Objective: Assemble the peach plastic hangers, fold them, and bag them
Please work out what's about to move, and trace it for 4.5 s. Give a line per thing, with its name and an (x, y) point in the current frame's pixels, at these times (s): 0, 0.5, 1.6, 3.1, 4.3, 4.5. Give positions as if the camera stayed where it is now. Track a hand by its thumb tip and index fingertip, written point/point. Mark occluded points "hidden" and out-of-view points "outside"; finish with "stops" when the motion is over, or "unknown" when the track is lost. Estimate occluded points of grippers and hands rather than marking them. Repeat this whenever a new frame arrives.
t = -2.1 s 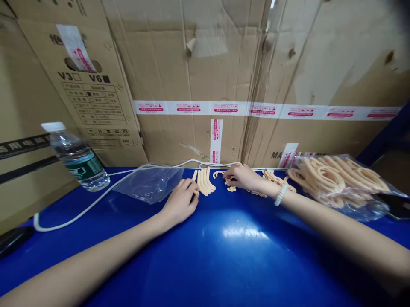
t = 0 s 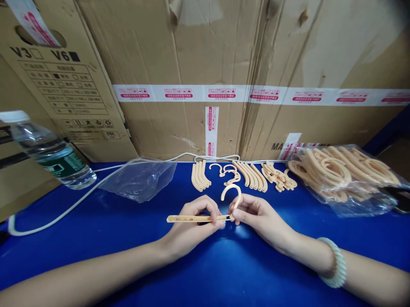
peach plastic hanger arm: (195, 219) (196, 224) (197, 222) (202, 202) stops
peach plastic hanger hook: (234, 194) (234, 193) (232, 196) (229, 193) (218, 197) (218, 197)
peach plastic hanger arm: (244, 174) (244, 174) (244, 174) (245, 171) (239, 181) (233, 187)
left hand: (223, 221)/(213, 225) (225, 223)/(214, 231) (229, 231)/(211, 232) (231, 221)/(215, 212) stops
right hand: (230, 213)/(233, 213) (230, 215)/(232, 215) (225, 222)/(235, 219) (248, 181)/(246, 181) (252, 188)/(245, 187) (245, 197)/(241, 196)

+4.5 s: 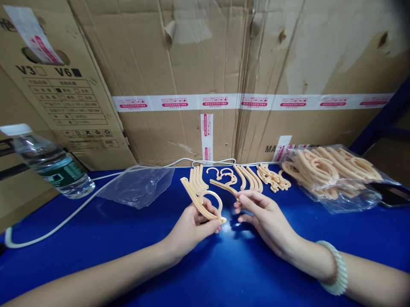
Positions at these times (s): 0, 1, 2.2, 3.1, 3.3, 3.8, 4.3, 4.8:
peach plastic hanger arm: (197, 203) (199, 204) (209, 222) (208, 208) stops
peach plastic hanger hook: (215, 199) (217, 206) (223, 202) (224, 187) stops
peach plastic hanger arm: (227, 188) (237, 198) (252, 217) (246, 205) stops
left hand: (226, 223)/(212, 212) (226, 229)/(212, 216) (204, 212)/(207, 210) (197, 208)/(198, 211) (197, 207)/(197, 210) (194, 205)/(191, 205) (188, 208)/(190, 208) (189, 208)/(190, 207)
right hand: (239, 197)/(236, 197) (226, 226)/(225, 221) (257, 219)/(255, 216) (260, 204)/(260, 207) (260, 205)/(262, 207) (260, 205)/(264, 206) (265, 207)/(268, 206) (266, 208)/(269, 207)

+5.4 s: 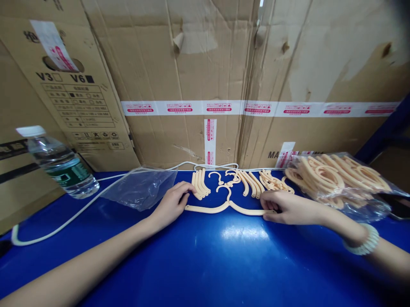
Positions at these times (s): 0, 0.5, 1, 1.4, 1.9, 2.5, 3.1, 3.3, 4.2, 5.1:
peach plastic hanger arm: (194, 183) (194, 183) (194, 183) (194, 183) (191, 182) (192, 184) (216, 199) (224, 215) (207, 232) (213, 216)
peach plastic hanger hook: (231, 173) (231, 173) (232, 174) (232, 174) (248, 182) (259, 193) (254, 203) (243, 197) (243, 208) (239, 212)
left hand: (187, 194)/(196, 195) (181, 198)/(200, 195) (187, 196)/(201, 198) (186, 196)/(198, 198) (191, 196)/(198, 198) (191, 196)/(198, 199) (215, 217)/(223, 225) (227, 236)/(222, 222) (227, 235)/(222, 243) (234, 241)/(223, 227)
right hand: (266, 215)/(271, 214) (262, 196)/(267, 199) (242, 180)/(234, 178) (235, 178)/(232, 179) (253, 177)/(248, 177) (263, 194)/(258, 189) (260, 201)/(251, 199) (248, 213)/(246, 210) (239, 227)/(236, 230) (240, 212)/(233, 213)

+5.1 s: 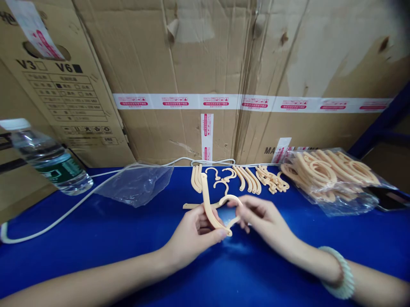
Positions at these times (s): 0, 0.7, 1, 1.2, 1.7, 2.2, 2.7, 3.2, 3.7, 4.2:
peach plastic hanger arm: (209, 211) (202, 205) (201, 203) (201, 203) (202, 208) (202, 208) (204, 207) (204, 208) (203, 210) (190, 198)
peach plastic hanger hook: (234, 206) (235, 203) (235, 202) (234, 203) (233, 203) (232, 203) (231, 204) (221, 210) (221, 209) (211, 180)
peach plastic hanger arm: (242, 178) (246, 177) (238, 181) (246, 187) (258, 207) (254, 208) (254, 213) (249, 207) (251, 213) (246, 205)
left hand: (230, 234)/(220, 221) (226, 225)/(217, 217) (225, 223)/(217, 215) (225, 224)/(217, 215) (228, 230)/(222, 219) (229, 230)/(224, 224) (229, 231)/(221, 223) (230, 234)/(224, 228) (229, 232)/(220, 226) (197, 190)/(193, 197)
right hand: (235, 206)/(229, 207) (262, 175)/(256, 172) (253, 194)/(250, 185) (246, 210)/(243, 181) (234, 227)/(236, 218) (233, 230)/(235, 224) (231, 233)/(236, 229) (231, 232)/(234, 225) (228, 235)/(231, 229) (258, 206)/(259, 201)

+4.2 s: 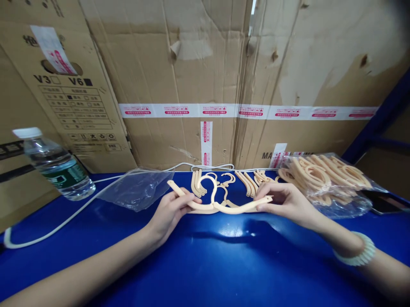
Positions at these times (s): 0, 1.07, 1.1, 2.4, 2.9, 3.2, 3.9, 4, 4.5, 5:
peach plastic hanger arm: (190, 202) (207, 215) (207, 215) (206, 214) (206, 212) (206, 212) (203, 216) stops
peach plastic hanger hook: (210, 184) (224, 195) (223, 195) (227, 193) stops
peach plastic hanger arm: (243, 208) (246, 215) (246, 215) (246, 213) (243, 212) (242, 212) (239, 213) (239, 214) (240, 214) (258, 213)
left hand: (197, 194)/(193, 200) (203, 215)/(208, 209) (203, 214)/(208, 210) (200, 214)/(201, 209) (198, 211)/(200, 208) (198, 213)/(202, 209) (192, 197)/(199, 194) (191, 196)/(199, 193) (188, 198)/(201, 195) (181, 198)/(199, 197)
right hand: (255, 208)/(256, 204) (253, 218)/(253, 213) (253, 218)/(253, 213) (260, 213)/(250, 204) (252, 212)/(249, 216) (251, 212)/(247, 215) (249, 220)/(251, 229) (248, 220)/(251, 229) (251, 217)/(251, 223) (240, 184)/(234, 184)

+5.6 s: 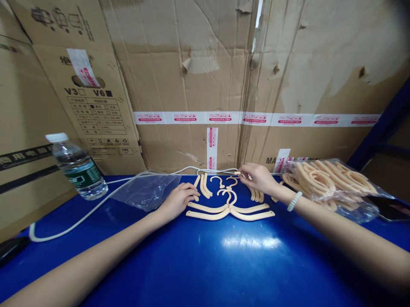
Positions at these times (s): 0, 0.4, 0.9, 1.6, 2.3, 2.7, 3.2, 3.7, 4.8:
peach plastic hanger arm: (196, 184) (211, 185) (218, 208) (199, 217) (205, 229) (207, 221) (204, 210) (203, 210) (209, 211)
peach plastic hanger hook: (234, 175) (256, 185) (237, 207) (246, 209) (240, 212) (246, 217) (228, 201) (228, 201) (220, 207)
peach plastic hanger arm: (252, 193) (252, 193) (252, 193) (252, 193) (252, 193) (252, 193) (252, 193) (251, 186) (250, 206)
left hand: (193, 195)/(200, 198) (207, 198)/(216, 202) (227, 226)/(225, 226) (228, 226)/(214, 223) (235, 241)/(221, 235) (233, 238)/(226, 230) (229, 223)/(218, 217) (229, 225)/(218, 218) (233, 235)/(217, 218)
right hand: (237, 175)/(239, 178) (253, 190)/(251, 190) (239, 222)/(233, 218) (236, 227)/(238, 226) (232, 232)/(238, 234) (231, 230)/(241, 233) (249, 198)/(245, 198) (260, 185)/(251, 184) (235, 229)/(237, 223)

